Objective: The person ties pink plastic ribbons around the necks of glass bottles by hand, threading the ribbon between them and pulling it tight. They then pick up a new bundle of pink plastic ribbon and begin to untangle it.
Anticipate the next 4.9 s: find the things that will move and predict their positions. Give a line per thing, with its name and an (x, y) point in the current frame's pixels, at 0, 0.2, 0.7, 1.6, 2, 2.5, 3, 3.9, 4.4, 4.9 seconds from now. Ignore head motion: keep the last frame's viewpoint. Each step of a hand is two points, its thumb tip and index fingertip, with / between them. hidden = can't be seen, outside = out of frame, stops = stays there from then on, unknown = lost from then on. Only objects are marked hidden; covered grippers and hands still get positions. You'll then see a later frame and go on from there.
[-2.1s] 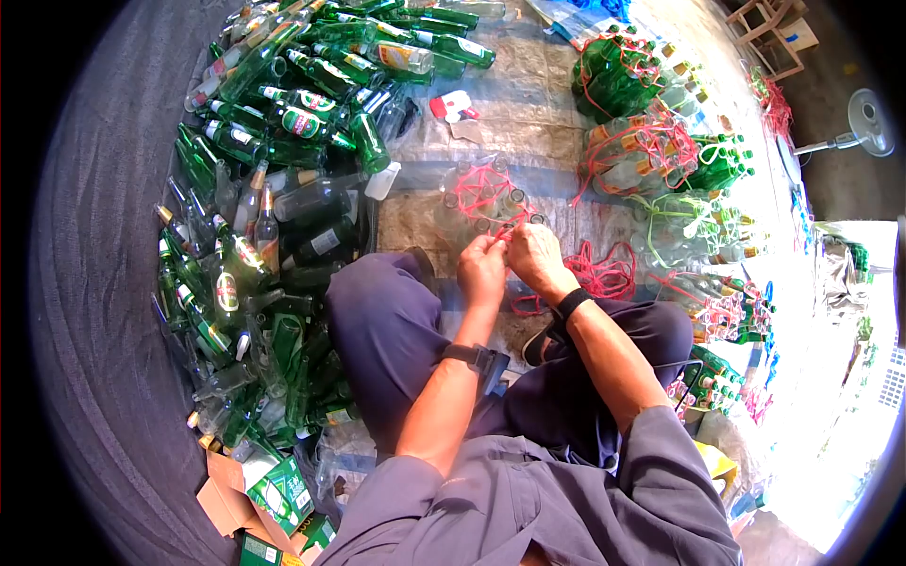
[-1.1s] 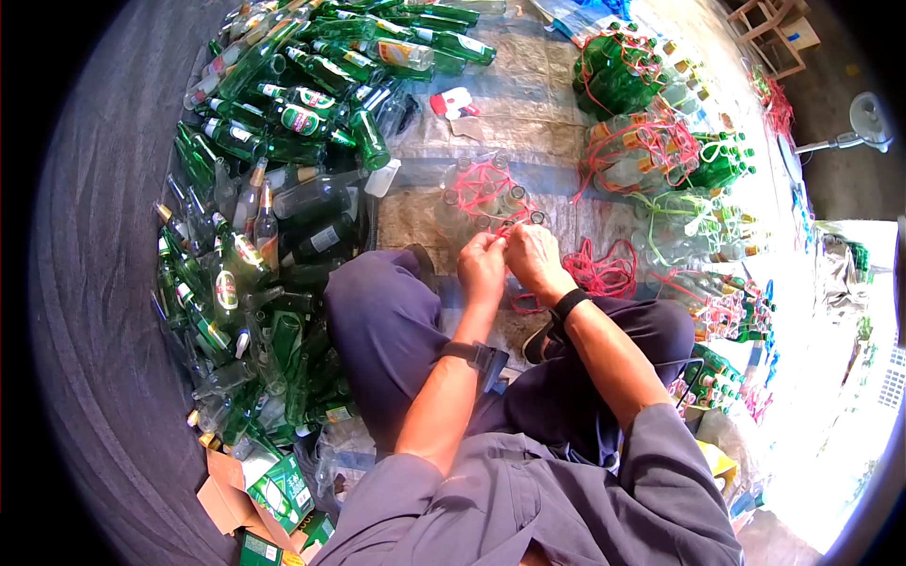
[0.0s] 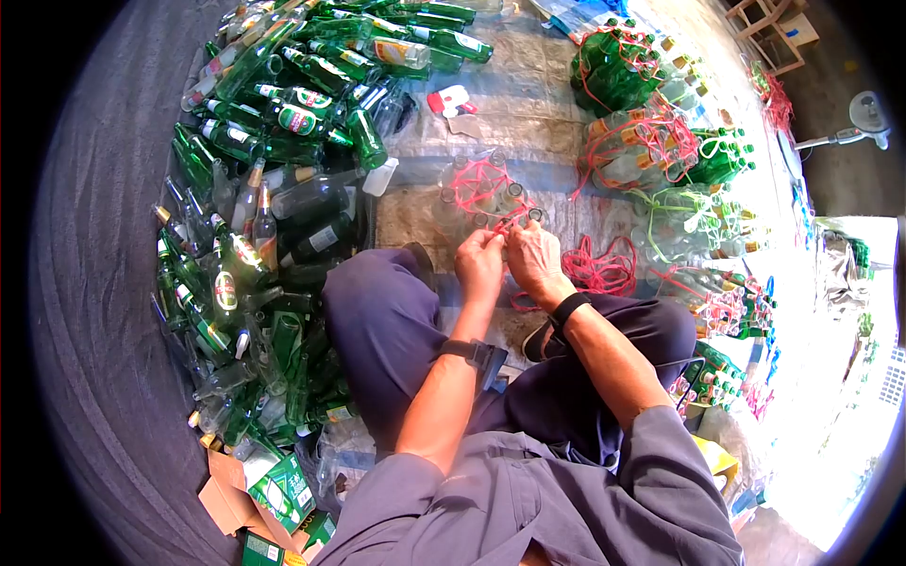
right hand: (509, 238)/(517, 237) (511, 236)/(519, 234) (510, 237)/(516, 238) (513, 236)/(520, 206) (507, 242)/(517, 212) (512, 247)/(516, 206) (512, 244)/(517, 206) (522, 236)/(521, 211) stops

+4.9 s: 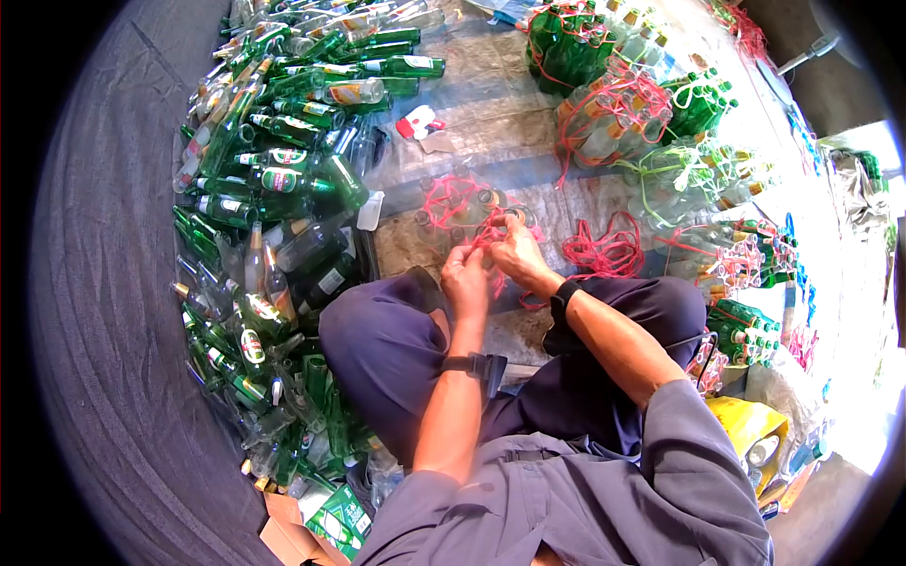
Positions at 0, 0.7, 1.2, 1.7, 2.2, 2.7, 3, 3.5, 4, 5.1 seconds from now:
pink plastic ribbon strand: (487, 235) (489, 236) (488, 235) (487, 235) (487, 239) (485, 238) (486, 238) (486, 237) (496, 244) (504, 257)
right hand: (493, 241)/(498, 217) (498, 239)/(497, 221) (498, 241)/(497, 220) (497, 242)/(495, 218) (502, 230)/(510, 222) (490, 243)/(501, 250) (490, 244)/(500, 250) (493, 246)/(501, 256) (508, 261)/(526, 267) (527, 299)/(535, 294)

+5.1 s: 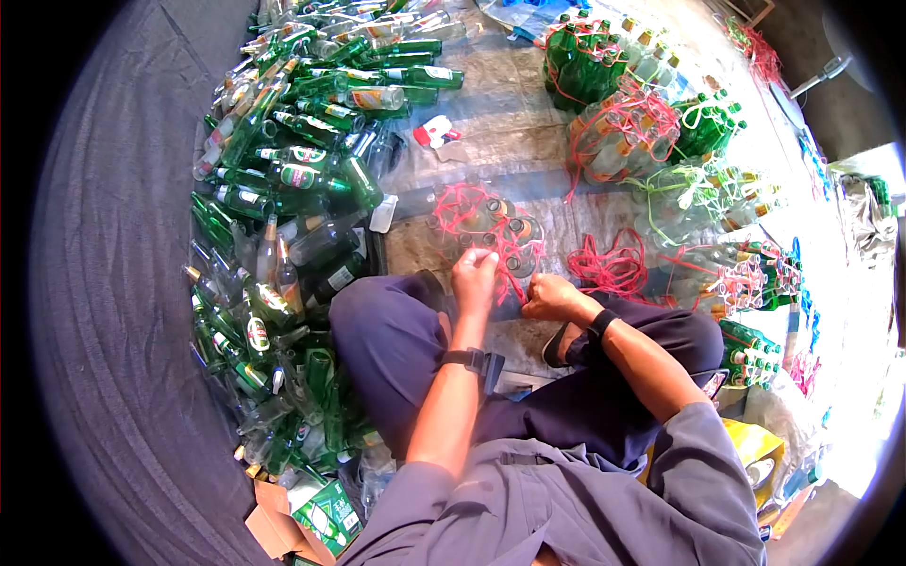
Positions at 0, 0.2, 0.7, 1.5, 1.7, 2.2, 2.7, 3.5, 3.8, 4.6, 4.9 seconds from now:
left hand: (493, 251)/(492, 252) (497, 260)/(494, 256) (498, 266)/(491, 258) (510, 278)/(511, 282) (509, 280)/(509, 285) (505, 278)/(505, 286) (519, 284)/(518, 298) (502, 281)/(504, 286) (485, 276)/(481, 274) (456, 212)/(462, 207) (447, 203)/(451, 203)
right hand: (527, 305)/(536, 301) (537, 297)/(547, 291) (540, 289)/(549, 287) (525, 308)/(531, 314) (523, 307)/(535, 312) (523, 301)/(531, 310) (513, 276)/(519, 284) (510, 281)/(521, 278) (521, 309)/(525, 302) (528, 257)/(533, 260) (533, 253)/(540, 258)

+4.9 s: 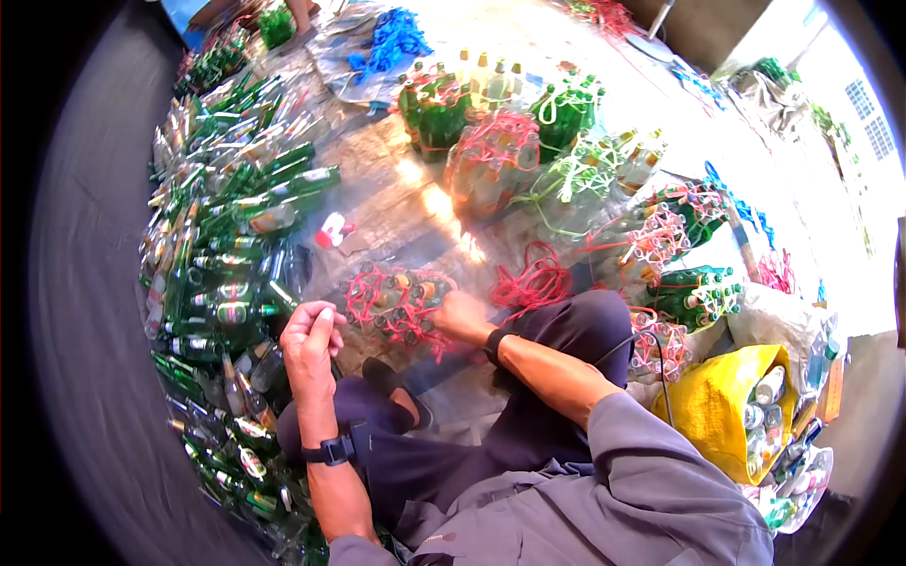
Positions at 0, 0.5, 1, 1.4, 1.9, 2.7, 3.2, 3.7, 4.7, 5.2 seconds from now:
pink plastic ribbon strand: (413, 320) (400, 303) (413, 321) stops
tangled pink ribbon bundle: (531, 282) (531, 282) (531, 282) (531, 282) (524, 285) (529, 233) (379, 183) (350, 280) (314, 315) (290, 352)
left hand: (327, 307)/(332, 305) (324, 290)/(331, 291) (322, 288)/(328, 288) (326, 291)/(333, 291) (346, 287)/(349, 290) (354, 286)/(361, 284) (348, 284)/(336, 241) (366, 321)/(352, 277) (294, 304)/(290, 291) (271, 319)/(267, 313)
right hand: (439, 309)/(450, 310) (396, 320)/(399, 322) (428, 288)/(426, 264) (521, 264)/(524, 252) (526, 306)/(521, 276) (531, 223)/(526, 226) (382, 201)/(381, 212) (334, 309)/(338, 308) (434, 404)/(441, 387) (414, 470)/(422, 451)

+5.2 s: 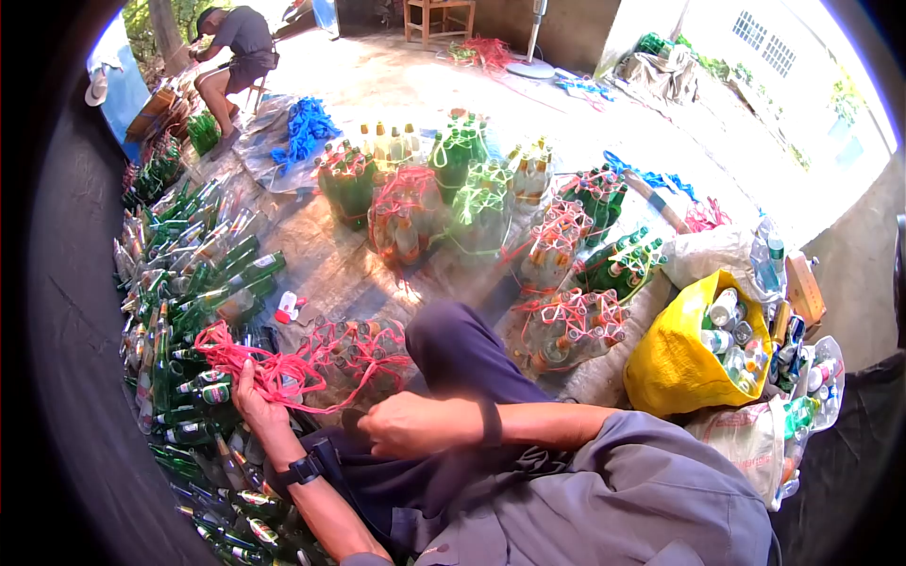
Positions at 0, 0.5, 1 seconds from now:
tangled pink ribbon bundle: (263, 368) (258, 365) (210, 348)
left hand: (247, 358)/(244, 354) (244, 356)/(241, 351) (213, 347)/(211, 345)
right hand: (380, 450)/(383, 432) (396, 456)/(392, 436) (381, 319)/(375, 302)

